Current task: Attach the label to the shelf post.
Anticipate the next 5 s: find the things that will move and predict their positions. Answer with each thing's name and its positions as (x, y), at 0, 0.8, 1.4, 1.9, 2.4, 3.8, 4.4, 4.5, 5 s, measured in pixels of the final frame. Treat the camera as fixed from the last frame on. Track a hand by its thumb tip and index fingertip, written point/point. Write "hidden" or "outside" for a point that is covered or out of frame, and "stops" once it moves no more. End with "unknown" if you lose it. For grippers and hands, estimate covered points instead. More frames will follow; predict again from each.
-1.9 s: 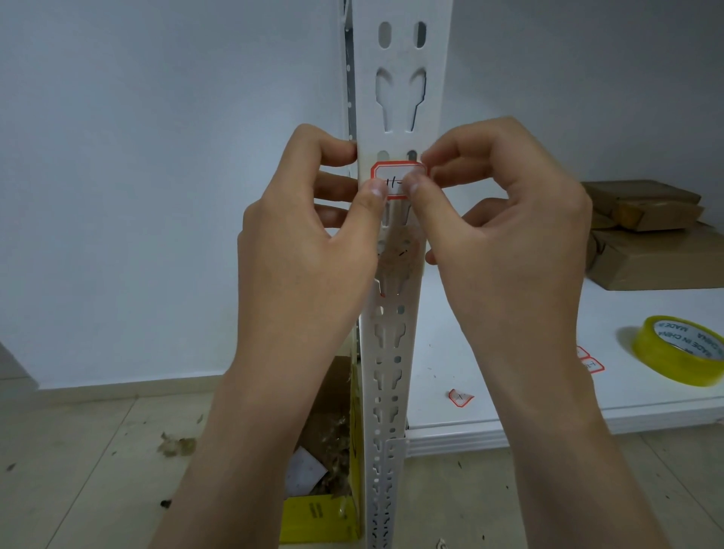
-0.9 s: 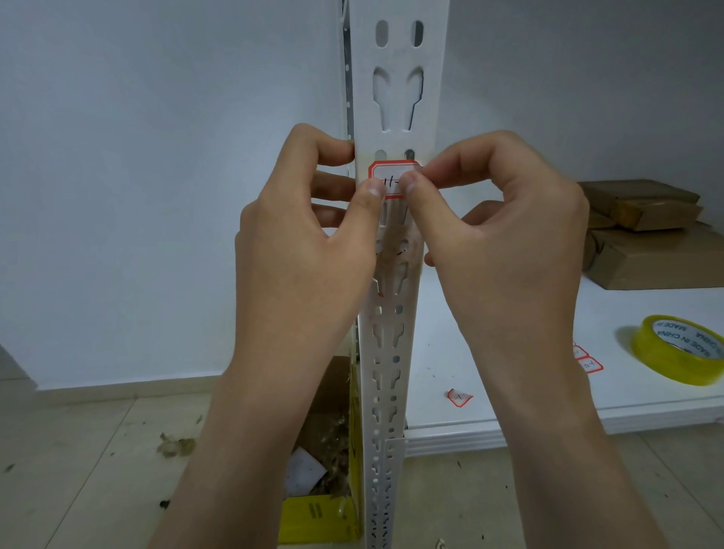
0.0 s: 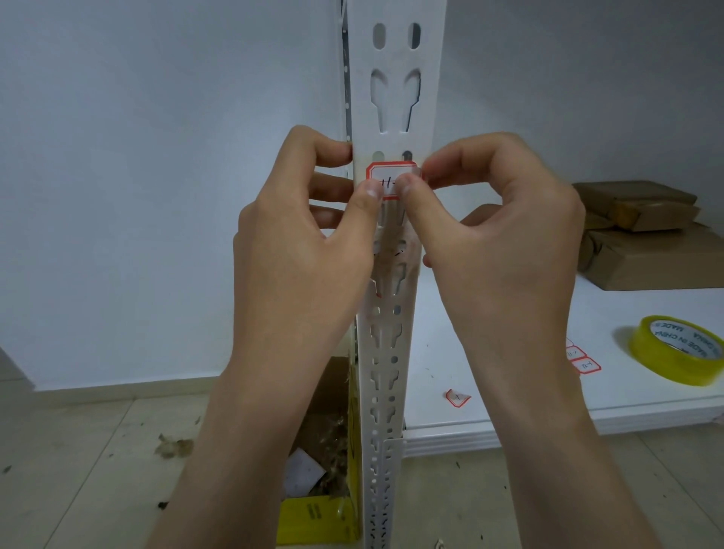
right hand: (404, 161)/(427, 157) (407, 163)/(427, 164) (407, 162)/(423, 165) (417, 165)/(427, 158) (414, 176)/(421, 165) (446, 181)/(433, 169) (442, 183)/(438, 162) (449, 184)/(441, 166) (444, 191)/(432, 179)

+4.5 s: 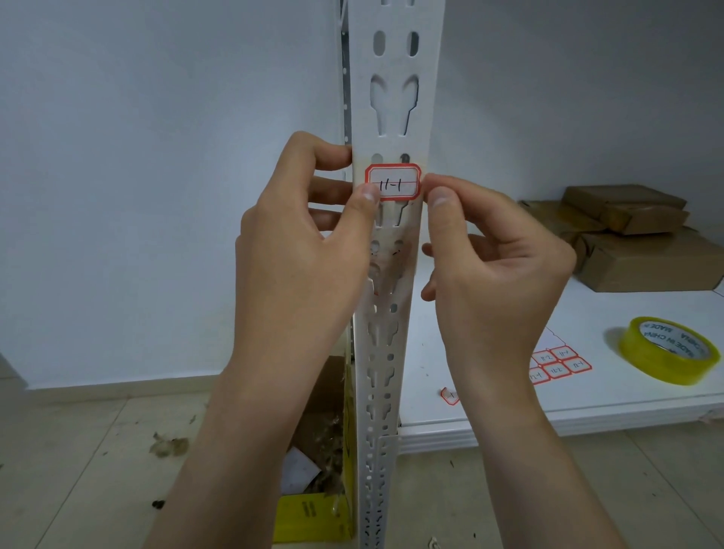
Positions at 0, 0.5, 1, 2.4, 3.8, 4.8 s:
right hand: (445, 186)/(437, 169) (440, 193)/(429, 181) (441, 195)/(434, 179) (441, 210)/(425, 171) (440, 214)/(413, 182) (426, 172)/(424, 164)

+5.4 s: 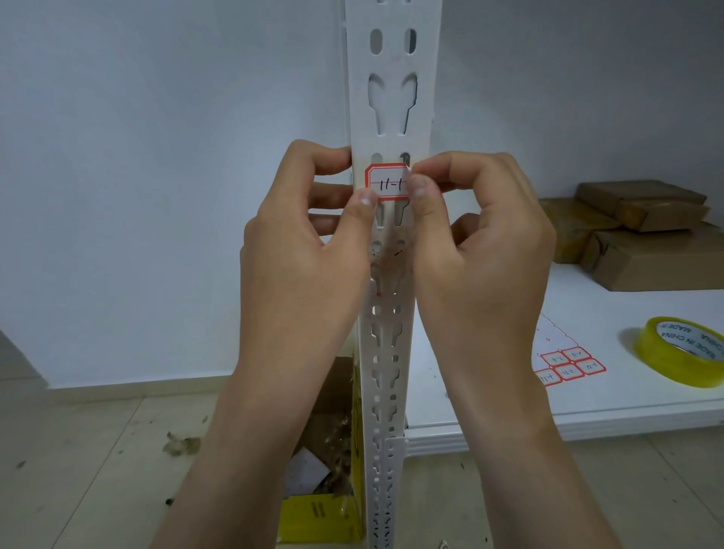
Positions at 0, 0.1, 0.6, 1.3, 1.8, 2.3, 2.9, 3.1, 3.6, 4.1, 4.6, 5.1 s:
right hand: (419, 171)/(426, 165) (414, 175)/(446, 144) (422, 172)/(423, 167) (420, 175)/(418, 174) (417, 183)/(421, 171) (420, 182)/(431, 165) (418, 185)/(419, 182) (417, 185)/(417, 183) (413, 185)/(417, 186) (405, 189)/(409, 186) (411, 198)/(428, 179) (411, 192)/(415, 185)

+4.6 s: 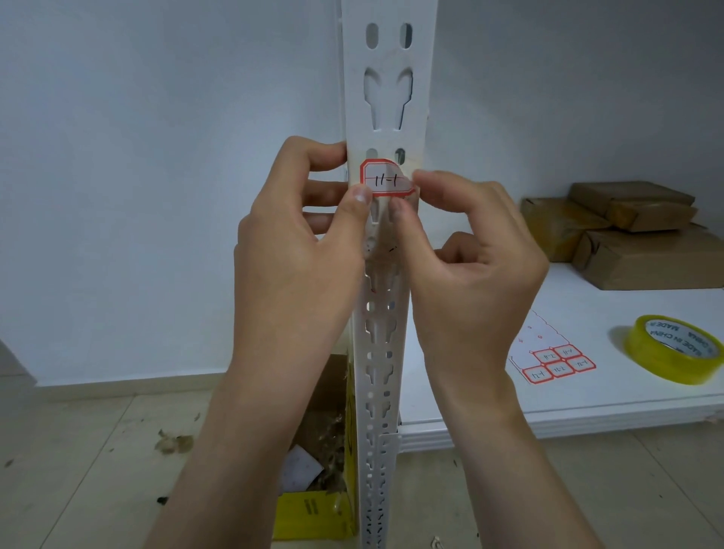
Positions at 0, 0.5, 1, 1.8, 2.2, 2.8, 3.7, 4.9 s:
right hand: (406, 195)/(423, 176) (406, 189)/(410, 181) (395, 188)/(401, 185) (387, 188)/(394, 188) (384, 181)/(396, 181) (380, 179)/(392, 185) (378, 180)/(390, 185) (376, 185)/(387, 189)

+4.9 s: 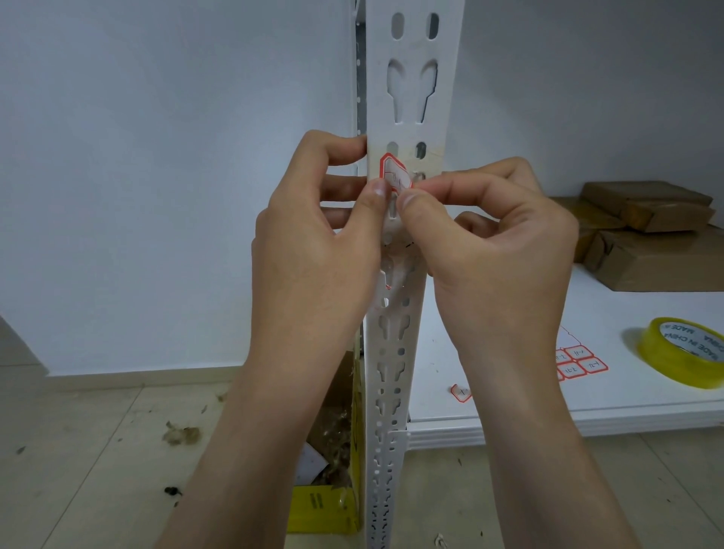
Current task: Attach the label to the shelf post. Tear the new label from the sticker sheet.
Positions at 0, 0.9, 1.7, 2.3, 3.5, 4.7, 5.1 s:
red-bordered white label marked 11-1: (397, 174) (397, 177) (396, 182) (465, 177) (511, 315) (499, 386) (495, 389)
left hand: (386, 165)/(372, 144) (382, 169)/(369, 143) (375, 168)/(370, 144) (442, 150)/(377, 149) (492, 291)/(485, 191) (474, 348)/(464, 297) (487, 348)/(474, 300)
right hand: (397, 179)/(409, 183) (395, 186)/(406, 192) (395, 184)/(406, 198) (473, 193)/(472, 200) (500, 319)/(516, 330) (492, 392)/(530, 388) (535, 380)/(549, 368)

